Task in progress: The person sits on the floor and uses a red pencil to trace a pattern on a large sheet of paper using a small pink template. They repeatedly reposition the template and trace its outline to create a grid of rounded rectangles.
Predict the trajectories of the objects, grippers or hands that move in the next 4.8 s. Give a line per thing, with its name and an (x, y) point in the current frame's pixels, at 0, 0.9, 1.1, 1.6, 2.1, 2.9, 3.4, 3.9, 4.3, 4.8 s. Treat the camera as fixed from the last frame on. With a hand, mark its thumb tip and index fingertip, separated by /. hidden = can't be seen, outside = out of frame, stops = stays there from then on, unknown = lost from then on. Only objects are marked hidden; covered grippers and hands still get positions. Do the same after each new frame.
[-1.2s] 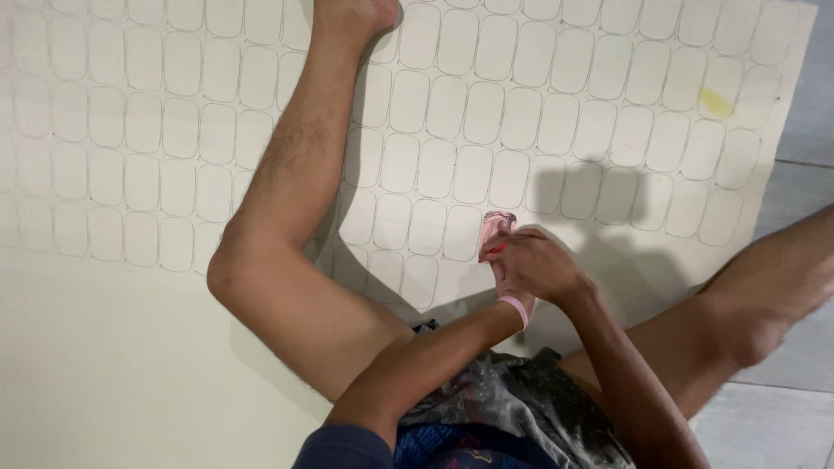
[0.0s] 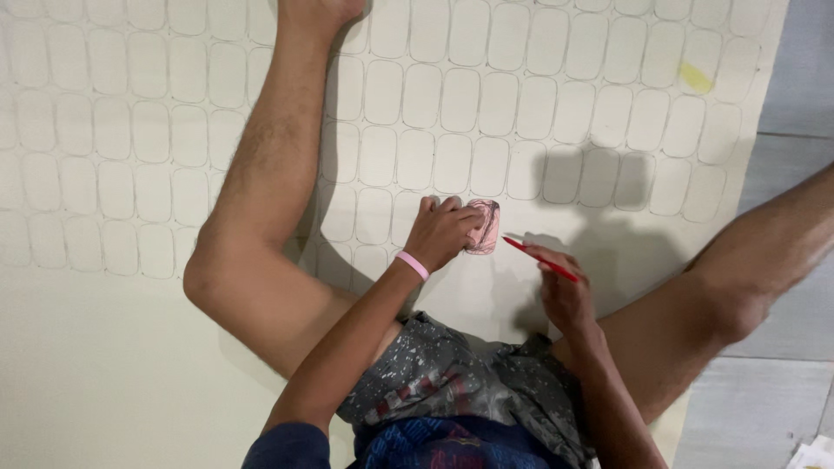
small pink template: (482, 227) (510, 226) (511, 227) (513, 233) (511, 232) (522, 233) (541, 229) (543, 228) (544, 228) (535, 238)
red pencil: (541, 259) (565, 260) (565, 258) (516, 246) (557, 226) (570, 266) (594, 262) (594, 260) (576, 232) (565, 222)
left hand: (468, 241)/(476, 228) (500, 246)/(511, 218) (501, 246)/(511, 218) (511, 254)/(524, 232) (521, 249)/(523, 233) (514, 252)/(529, 221) (532, 250)/(544, 215) (535, 249)/(547, 217) (558, 268)/(564, 242) (545, 267)/(548, 251)
right hand: (541, 259)/(533, 250) (570, 255)/(559, 246) (571, 255)/(561, 247) (525, 263)/(512, 262) (558, 232)/(544, 219) (572, 267)/(562, 255) (594, 257)/(584, 249) (595, 254)/(584, 247) (574, 241)/(570, 241) (564, 233)/(550, 218)

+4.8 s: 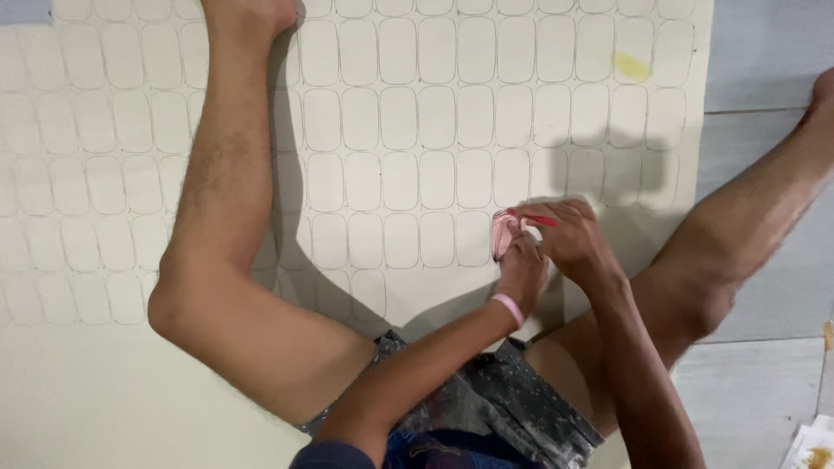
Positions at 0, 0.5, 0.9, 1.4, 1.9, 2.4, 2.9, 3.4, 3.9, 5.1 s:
small pink template: (508, 234) (502, 226) (521, 232) (523, 223) (519, 224) (515, 219) (523, 223) (520, 222) (529, 223) (554, 222)
red pencil: (532, 218) (515, 270) (578, 264) (591, 264) (605, 258) (541, 208) (526, 233) (558, 257) (577, 257) (611, 240)
left hand: (521, 262)/(522, 246) (488, 236)/(497, 227) (514, 252)/(526, 220) (514, 242)/(523, 204) (510, 241)/(520, 209) (524, 238)/(525, 224) (516, 243)/(525, 226) (516, 239)/(523, 219) (516, 233)/(523, 219) (546, 240)/(558, 209)
right hand: (532, 228)/(518, 215) (515, 268)/(503, 260) (582, 259)/(566, 253) (596, 261)/(580, 254) (610, 255)/(590, 245) (549, 210)/(538, 206) (539, 248)/(523, 249) (563, 260)/(548, 241) (579, 256)/(566, 248) (615, 241)/(601, 231)

